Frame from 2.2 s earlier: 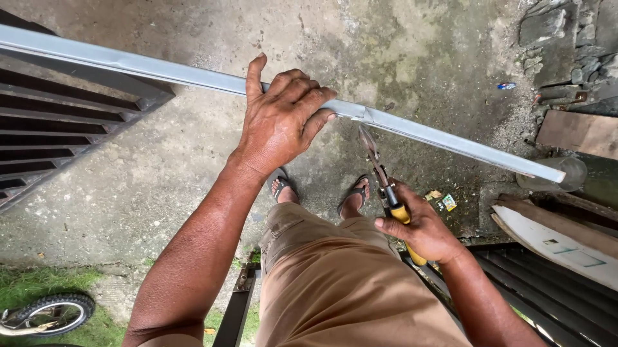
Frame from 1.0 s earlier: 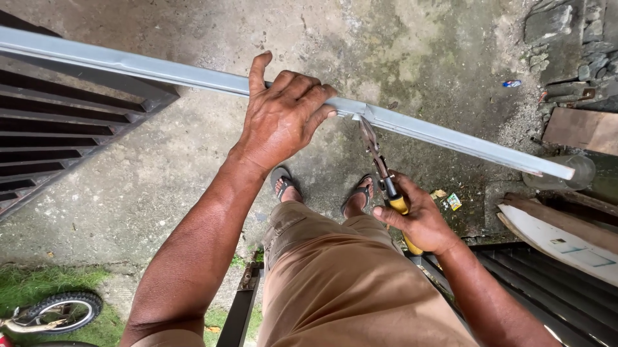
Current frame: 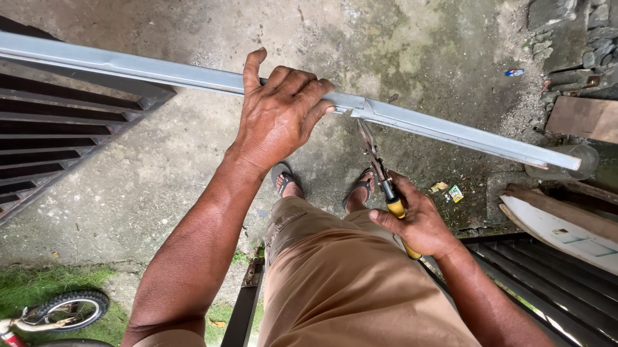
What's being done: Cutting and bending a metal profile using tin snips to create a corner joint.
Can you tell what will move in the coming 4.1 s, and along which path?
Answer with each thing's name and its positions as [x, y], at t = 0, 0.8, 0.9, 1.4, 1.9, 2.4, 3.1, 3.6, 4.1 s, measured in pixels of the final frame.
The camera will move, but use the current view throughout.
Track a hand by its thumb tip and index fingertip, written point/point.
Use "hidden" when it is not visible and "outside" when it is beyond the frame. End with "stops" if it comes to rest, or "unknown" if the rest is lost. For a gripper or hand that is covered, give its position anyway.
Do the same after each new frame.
long silver metal profile: [309, 96] [307, 97] [308, 98] [309, 99] [309, 101] [308, 96] [308, 102] [308, 107] [305, 110]
tin snips with yellow and black handles: [386, 188] [385, 190] [383, 189] [383, 188] [386, 180] [392, 188] [393, 178] [396, 180] [404, 174]
left hand: [333, 102]/[328, 84] [332, 102]/[327, 85] [332, 102]/[328, 86] [332, 104]/[329, 87] [332, 106]/[331, 90] [333, 102]/[331, 86] [336, 110]/[333, 93] [337, 113]/[335, 98] [338, 114]/[336, 101]
right hand: [373, 213]/[378, 177] [371, 216]/[375, 178] [369, 215]/[373, 179] [367, 213]/[373, 181] [376, 212]/[387, 201] [386, 219]/[385, 197] [385, 207]/[390, 198] [387, 211]/[395, 195] [402, 207]/[407, 189]

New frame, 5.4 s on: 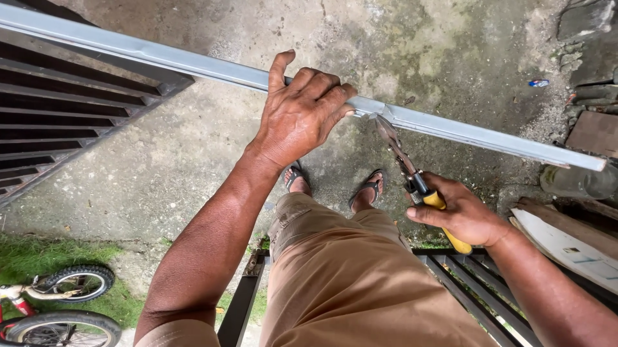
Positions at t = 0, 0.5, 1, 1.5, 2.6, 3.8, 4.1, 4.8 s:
tin snips with yellow and black handles: [417, 181] [416, 177] [418, 176] [395, 182] [543, 143] [553, 144] [544, 141] [539, 140]
left hand: [353, 105]/[353, 88] [354, 103]/[352, 88] [354, 108]/[353, 92] [352, 110]/[350, 96] [358, 108]/[355, 92] [370, 113]/[366, 121] [360, 114]/[357, 124] [381, 120]/[381, 127]
right hand: [409, 213]/[407, 197] [412, 213]/[404, 195] [408, 208]/[422, 200] [408, 203]/[406, 168] [499, 200]/[513, 142] [501, 215]/[523, 125] [496, 211]/[514, 131] [494, 208]/[512, 129]

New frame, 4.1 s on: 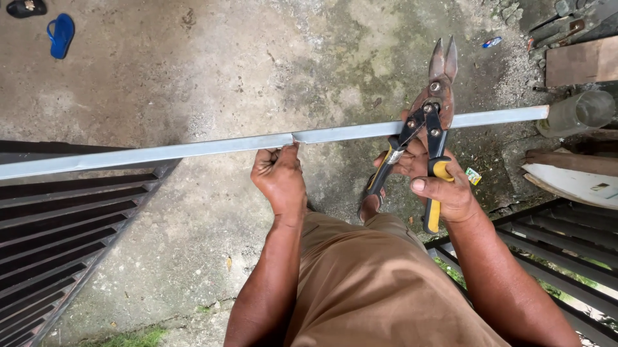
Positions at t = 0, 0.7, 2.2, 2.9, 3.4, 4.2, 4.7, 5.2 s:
long silver metal profile: [237, 145] [236, 146] [243, 154] [257, 163] [256, 162] [237, 134] [200, 146] [195, 139]
tin snips with yellow and black handles: [428, 118] [424, 118] [523, 186] [475, 192] [516, 137] [397, 267] [303, 292] [313, 285]
left hand: [293, 144]/[292, 154] [306, 145]/[306, 151] [212, 151]/[223, 153] [267, 168]/[280, 139] [272, 173]/[277, 144] [255, 149]/[258, 134] [255, 157]/[270, 141] [273, 145]/[278, 140]
right hand: [414, 190]/[407, 117] [412, 187]/[405, 116] [481, 239]/[499, 172] [444, 247]/[454, 188] [518, 206]/[535, 102] [347, 294]/[374, 275] [260, 300]/[284, 299] [270, 288]/[308, 278]

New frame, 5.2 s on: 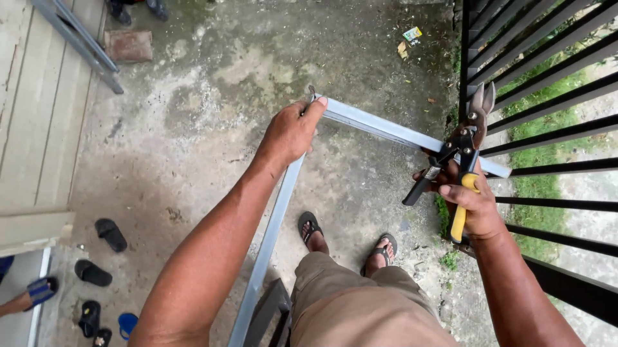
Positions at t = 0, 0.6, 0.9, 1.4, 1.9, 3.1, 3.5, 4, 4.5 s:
long silver metal profile: [287, 188] [290, 184] [289, 187] [287, 188] [272, 179] [270, 217] [239, 231] [245, 224] [248, 227]
tin snips with yellow and black handles: [462, 149] [457, 146] [451, 149] [456, 142] [441, 146] [424, 101] [329, 111] [334, 110] [319, 115]
left hand: [327, 101]/[320, 116] [327, 92]/[320, 115] [330, 99]/[320, 121] [335, 110]/[302, 102] [385, 136]/[349, 139] [371, 160]/[355, 163] [355, 168]/[339, 182] [355, 170]/[340, 173] [362, 174]/[341, 176]
right hand: [447, 193]/[453, 154] [432, 186]/[446, 148] [429, 186]/[442, 142] [431, 182]/[444, 134] [426, 191]/[432, 150] [433, 140]/[434, 82] [358, 131]/[334, 105] [352, 129]/[328, 102] [351, 127]/[325, 104]

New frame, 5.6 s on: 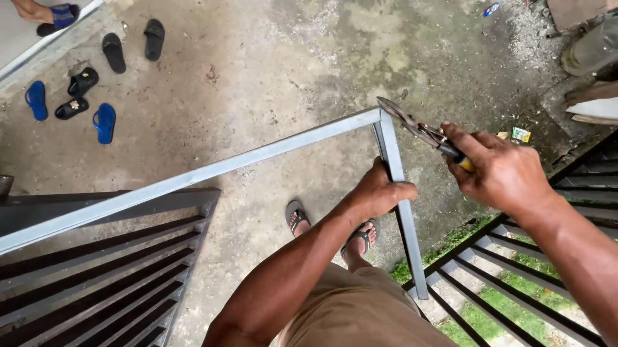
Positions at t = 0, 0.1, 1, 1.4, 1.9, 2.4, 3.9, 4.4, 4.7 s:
long silver metal profile: [285, 145] [288, 145] [291, 156] [295, 152] [282, 141] [274, 140] [297, 214] [310, 220] [305, 198]
tin snips with yellow and black handles: [432, 138] [441, 137] [433, 140] [463, 168] [413, 224] [408, 216] [356, 137] [336, 172] [327, 150]
left hand: [411, 196]/[393, 195] [409, 194]/[392, 189] [413, 200]/[400, 187] [420, 195]/[404, 192] [421, 184]/[402, 172] [404, 176]/[371, 147] [397, 221]/[375, 205] [400, 221]/[378, 213] [394, 215]/[366, 209]
right hand: [452, 161]/[450, 124] [460, 161]/[461, 123] [450, 158]/[452, 122] [449, 205]/[458, 177] [408, 262]/[400, 224] [411, 251]/[400, 217] [397, 163]/[366, 154] [384, 193]/[349, 187] [370, 166]/[338, 164]

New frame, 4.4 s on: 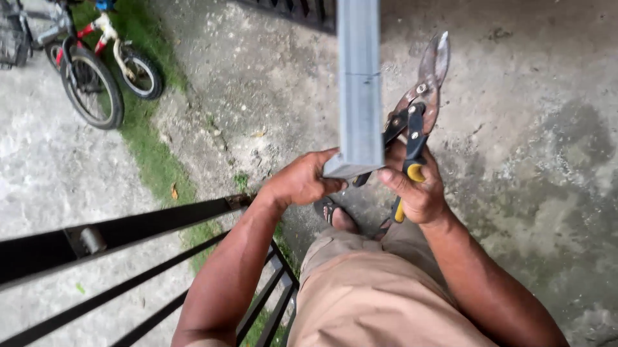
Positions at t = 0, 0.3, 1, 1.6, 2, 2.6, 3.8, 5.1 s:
long silver metal profile: [360, 92] [382, 90] [388, 73] [355, 95] [362, 93] [363, 106] [335, 109] [332, 102]
tin snips with yellow and black handles: [413, 118] [435, 115] [561, 88] [415, 90] [382, 95] [382, 113] [405, 174] [369, 168]
left hand: [348, 189]/[356, 170] [354, 183]/[362, 158] [324, 138]/[330, 120] [293, 142]/[309, 133] [301, 141]/[321, 125] [299, 129]/[273, 135] [271, 120]/[241, 124] [265, 123]/[241, 127]
right hand: [384, 168]/[393, 133] [411, 161]/[415, 129] [538, 145]/[553, 89] [400, 129]/[411, 100] [367, 110]/[361, 99] [363, 124]/[358, 113] [392, 198]/[398, 155] [383, 192]/[379, 158]

